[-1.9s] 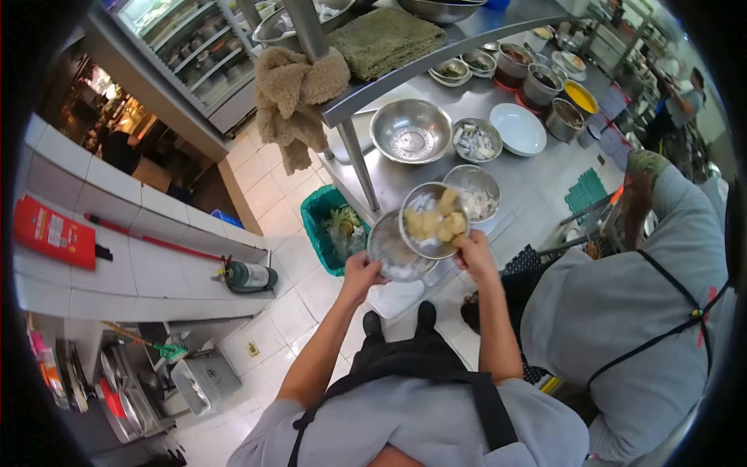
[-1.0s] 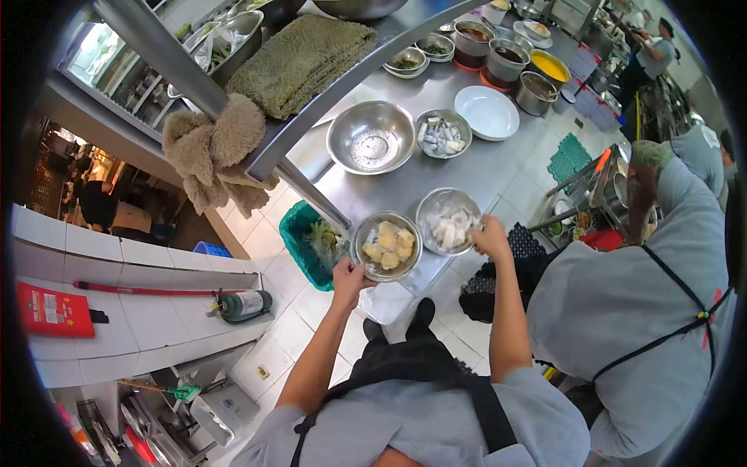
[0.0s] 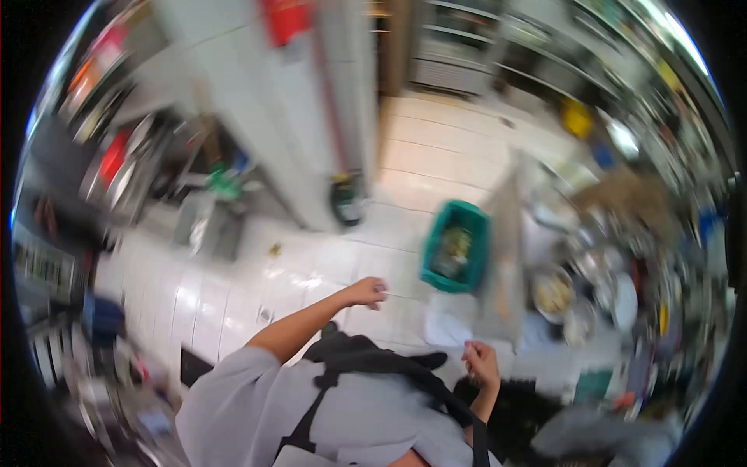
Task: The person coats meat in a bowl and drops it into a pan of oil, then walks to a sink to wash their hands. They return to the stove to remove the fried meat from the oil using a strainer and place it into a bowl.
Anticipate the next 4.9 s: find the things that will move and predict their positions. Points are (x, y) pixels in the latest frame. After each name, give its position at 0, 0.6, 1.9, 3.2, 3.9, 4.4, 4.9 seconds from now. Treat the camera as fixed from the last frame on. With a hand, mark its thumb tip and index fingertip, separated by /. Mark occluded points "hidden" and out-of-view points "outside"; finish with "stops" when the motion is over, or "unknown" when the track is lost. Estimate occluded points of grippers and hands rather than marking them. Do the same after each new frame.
left hand: (384, 299)/(385, 294) (211, 205)/(214, 206) (205, 138)/(205, 138) (199, 142)/(197, 145) (221, 268)/(221, 266) (307, 429)/(310, 427) outside
right hand: (467, 348)/(464, 345) (335, 248)/(338, 253) (198, 142)/(201, 140) (189, 163)/(190, 159) (217, 420)/(219, 422) outside/(168, 465) outside

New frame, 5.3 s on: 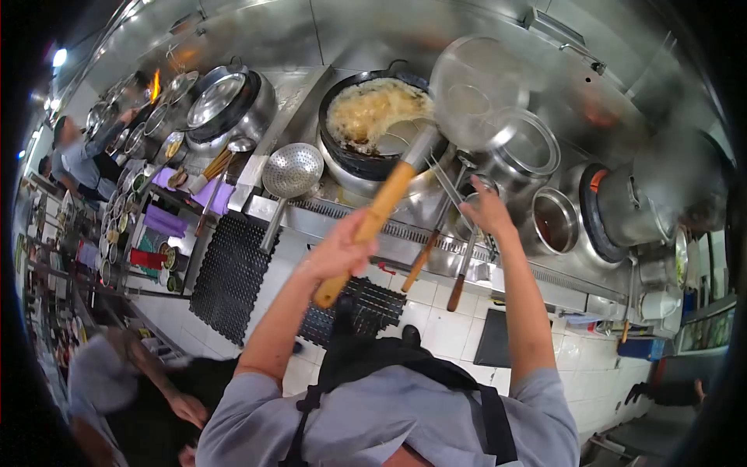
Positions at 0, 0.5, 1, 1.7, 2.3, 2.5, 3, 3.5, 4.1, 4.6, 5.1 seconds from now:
mesh strainer with wooden handle: (444, 123) (368, 113) (366, 118) (371, 129) (320, 114) (270, 125) (256, 161) (259, 108) (329, 95) (326, 84) (308, 86)
mesh skimmer with metal handle: (414, 142) (413, 126) (417, 117) (431, 125) (380, 65) (417, 68) (563, 213) (430, 103) (422, 96) (397, 98) (381, 103)
batch of golden fried meat pieces: hidden (363, 120) (363, 120) (378, 113) (325, 83) (282, 96) (280, 150) (292, 163) stops
left hand: (379, 248)/(380, 219) (310, 185)/(313, 169) (317, 189)/(320, 180) (345, 185)/(345, 182) (256, 170)/(276, 168) (220, 203)/(233, 197) (247, 240)/(244, 224) (239, 216)/(240, 195) (300, 166)/(299, 157) (269, 164)/(279, 149) (258, 161)/(266, 146)
right hand: (468, 206)/(476, 177) (488, 150)/(465, 129) (463, 199)/(460, 169) (374, 190)/(390, 175) (393, 166)/(400, 139) (424, 184)/(432, 162) (537, 271)/(540, 265) (467, 198)/(469, 173) (431, 146)/(429, 148) (403, 162)/(402, 153) (399, 181)/(404, 162)

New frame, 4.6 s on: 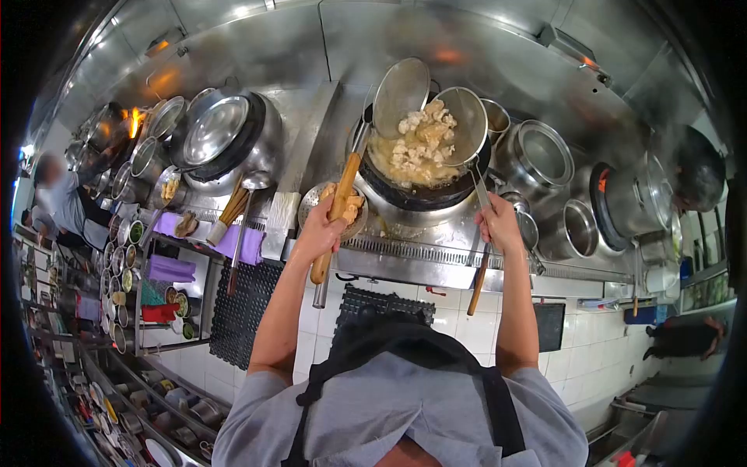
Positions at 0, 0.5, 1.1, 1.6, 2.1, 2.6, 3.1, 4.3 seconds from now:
mesh strainer with wooden handle: (379, 117) (359, 119) (365, 123) (365, 103) (376, 128) (387, 112) (372, 109) (364, 103)
mesh skimmer with metal handle: (459, 134) (441, 139) (427, 112) (466, 146) (476, 153) (450, 138) (454, 119) (506, 95)
left hand: (346, 222)/(348, 201) (331, 220)/(333, 199) (349, 212)/(348, 201) (333, 208)/(336, 191) (353, 216)/(350, 202) (359, 204)/(362, 189) (340, 205)/(345, 184) (346, 201)/(350, 187)
right hand: (483, 208)/(477, 197) (478, 225)/(478, 205) (458, 184)/(452, 169) (513, 225)/(506, 199) (484, 214)/(482, 220) (468, 208)/(461, 206) (494, 214)/(495, 191) (525, 165)/(526, 145)

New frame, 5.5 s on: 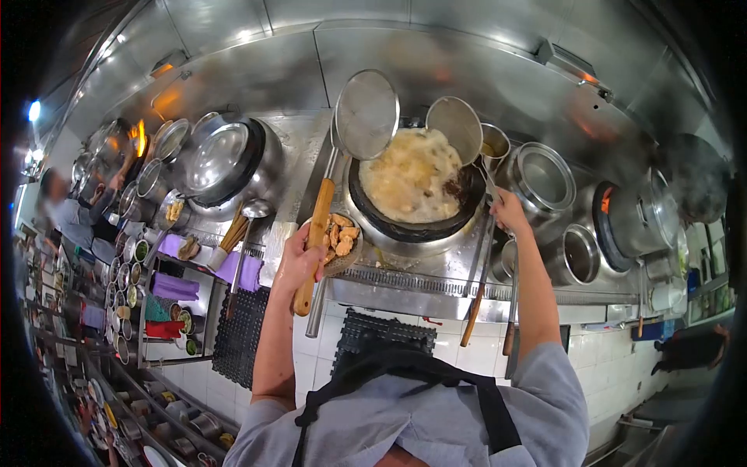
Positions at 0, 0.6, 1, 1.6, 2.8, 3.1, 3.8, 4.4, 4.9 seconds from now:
mesh strainer with wooden handle: (348, 142) (339, 148) (419, 155) (595, 257) (579, 257) stops
mesh skimmer with metal handle: (459, 137) (482, 124) (524, 149) (639, 286) (590, 242) stops
wooden chopstick: hidden hidden hidden hidden (526, 273) (454, 260) (319, 229) (318, 227) (316, 221)
left hand: (322, 250)/(329, 229) (317, 256)/(321, 241) (372, 270)/(378, 250) (562, 313)/(564, 306) (325, 336)/(328, 338) (311, 231)/(312, 222) (301, 252)/(301, 247) (318, 254)/(312, 250) (311, 238)/(311, 234)
right hand: (497, 204)/(494, 188) (510, 193)/(506, 187) (546, 207)/(544, 195) (604, 339)/(606, 332) (542, 271)/(544, 271) (483, 278)/(484, 278) (318, 224)/(322, 225) (319, 223)/(321, 224) (313, 216)/(317, 217)

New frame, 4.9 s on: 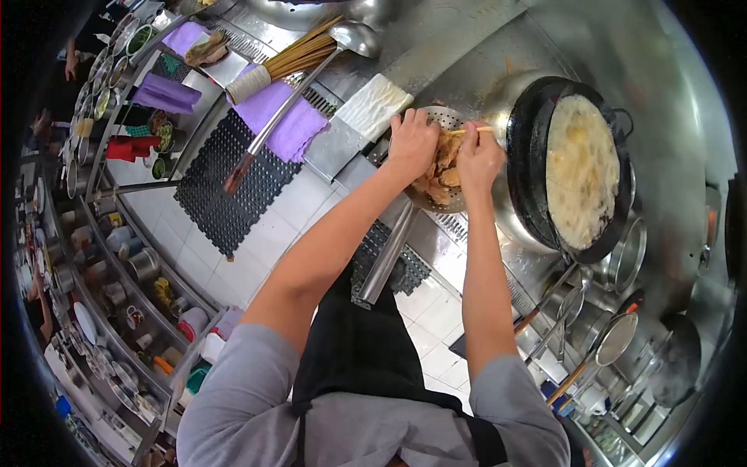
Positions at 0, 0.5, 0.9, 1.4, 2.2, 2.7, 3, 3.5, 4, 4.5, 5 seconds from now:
wooden chopstick: (467, 131) (452, 135) (448, 132) (483, 146) (476, 148) (508, 160) (503, 171) (490, 156) (500, 134) (464, 177) (490, 172)
left hand: (430, 140)/(432, 133) (409, 144)/(412, 137) (414, 158)/(417, 153) (429, 159)/(432, 152) (441, 154)/(444, 138) (452, 171)/(457, 158) (444, 173)/(448, 168) (446, 183)/(452, 172) (436, 148)/(443, 138) (431, 184)/(436, 173) (443, 190)/(443, 175)
right hand: (470, 124)/(470, 126) (467, 130)/(466, 132) (450, 127)/(454, 128) (478, 144)/(477, 147) (485, 140)/(482, 143) (516, 157)/(514, 158) (506, 165)/(504, 168) (491, 153)/(489, 155) (504, 131)/(501, 133) (459, 173)/(459, 174) (493, 169)/(492, 171)

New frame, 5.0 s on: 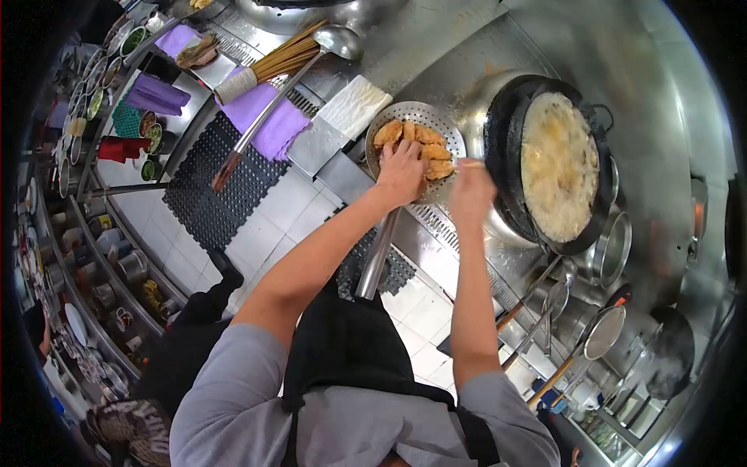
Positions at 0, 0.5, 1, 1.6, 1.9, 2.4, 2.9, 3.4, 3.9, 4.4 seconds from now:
wooden chopstick: (465, 165) (487, 156) (443, 148) (448, 122) (448, 121) (430, 129) (455, 146) (416, 129) (431, 134) (443, 149)
left hand: (421, 185)/(421, 171) (420, 181)/(422, 170) (409, 184)/(412, 173) (398, 146)/(404, 136) (387, 128)/(395, 116) (391, 149)/(411, 125) (393, 161)/(411, 127) (384, 157)/(381, 140) (382, 161)/(383, 143) (384, 140)/(393, 108)
right hand: (467, 162)/(467, 164) (492, 151)/(491, 153) (443, 141)/(444, 140) (444, 116)/(445, 120) (445, 118)/(444, 123) (424, 127)/(424, 126) (460, 141)/(454, 141) (414, 124)/(415, 126) (435, 129)/(432, 132) (452, 146)/(445, 145)

